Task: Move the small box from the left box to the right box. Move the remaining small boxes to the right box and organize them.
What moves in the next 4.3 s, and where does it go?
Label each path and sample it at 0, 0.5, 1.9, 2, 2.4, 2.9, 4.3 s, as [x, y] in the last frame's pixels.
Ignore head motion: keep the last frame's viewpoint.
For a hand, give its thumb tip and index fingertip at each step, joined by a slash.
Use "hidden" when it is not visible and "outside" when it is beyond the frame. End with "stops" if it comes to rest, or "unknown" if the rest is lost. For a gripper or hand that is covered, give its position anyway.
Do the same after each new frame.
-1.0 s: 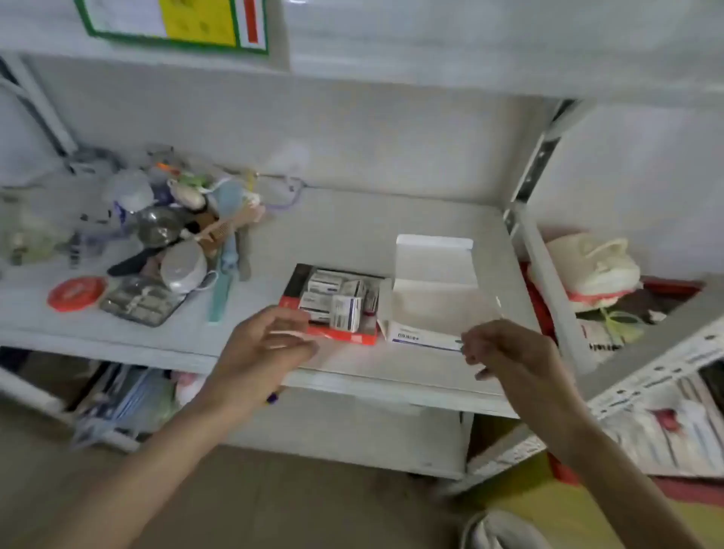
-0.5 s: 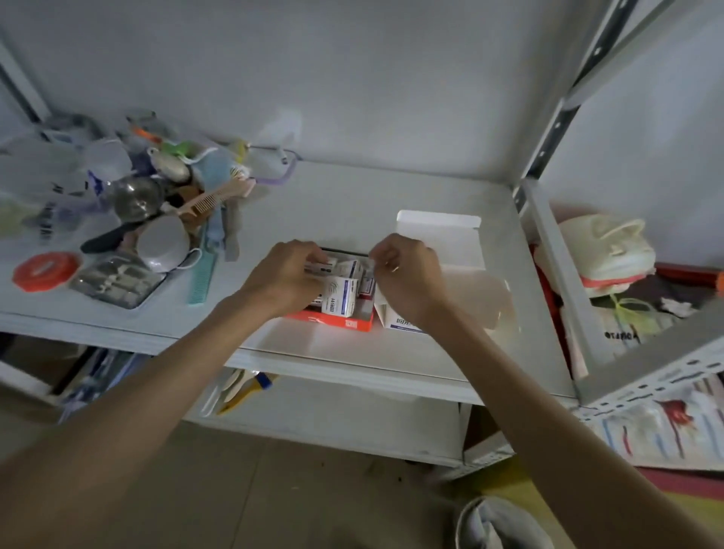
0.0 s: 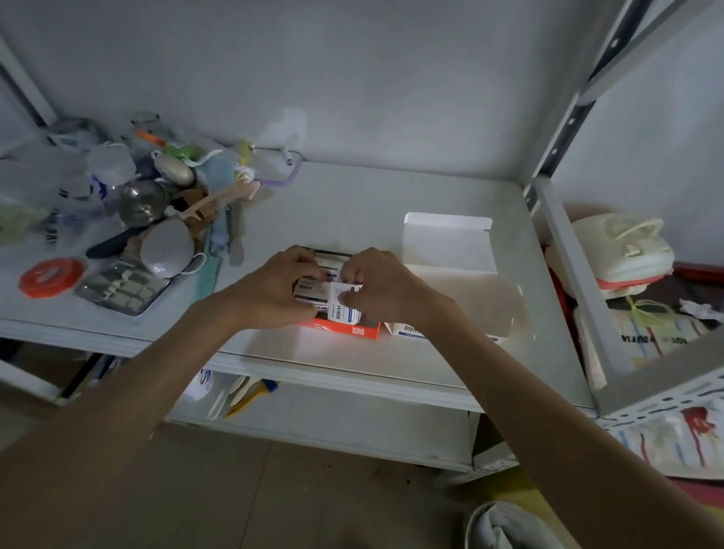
small white and blue box: [344, 303] [433, 266] [457, 311] [457, 313] [449, 315] hidden [455, 318]
small white and blue box: [311, 293] [308, 317] [427, 310] [428, 310] [424, 311] hidden [415, 311]
small white and blue box: [329, 272] [329, 272] [329, 272] [329, 272] [329, 272] [309, 283] [424, 261]
small white and blue box: [351, 282] [351, 282] [351, 282] [351, 282] [351, 282] [344, 286] [478, 274]
left hand: [325, 320]/[333, 290] [322, 335]/[326, 308] [425, 334]/[429, 301] [423, 330]/[429, 295] [424, 328]/[423, 304] [300, 291]/[312, 272] [420, 289]/[421, 258]
right hand: [346, 296]/[344, 281] [435, 266]/[438, 275] [480, 311]/[459, 301] [478, 313]/[456, 307] [471, 312]/[456, 315] [368, 277]/[360, 273] [448, 297]/[470, 255]

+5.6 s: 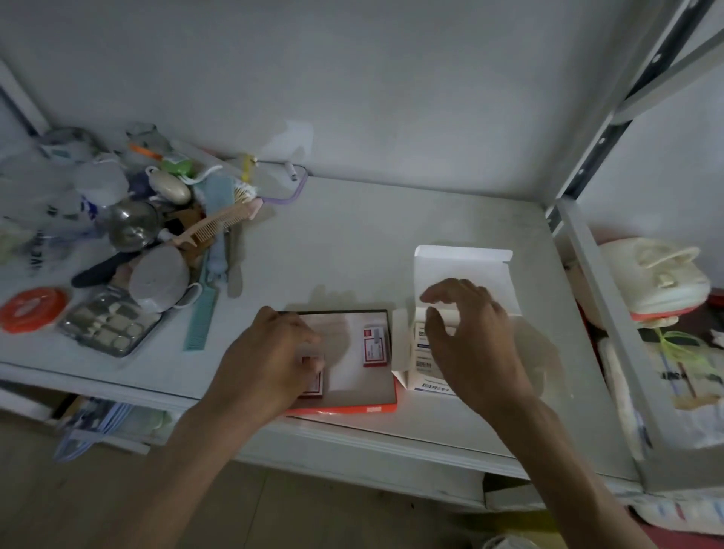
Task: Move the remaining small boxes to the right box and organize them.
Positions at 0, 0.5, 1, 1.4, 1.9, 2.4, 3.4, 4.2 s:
small red and white box: [312, 377] [308, 371] [305, 378] [301, 391] [311, 358] [328, 344] stops
small red and white box: [374, 345] [370, 349] [358, 358] [331, 385] [348, 350] stops
red and black cardboard tray: [337, 361] [337, 361] [337, 361] [325, 364] [340, 341] [356, 332] [368, 333] [360, 332]
left hand: [321, 360]/[325, 337] [312, 392]/[322, 357] [310, 397]/[323, 362] [306, 435]/[319, 375] [330, 382]/[337, 324] [340, 375]/[348, 328] [366, 343]/[362, 312] [313, 313]/[309, 307]
right hand: [433, 306]/[422, 292] [383, 358]/[369, 334] [365, 367]/[353, 337] [327, 397]/[322, 375] [493, 293]/[495, 264] [536, 350]/[528, 361] [522, 329]/[519, 316] [541, 366]/[525, 351]

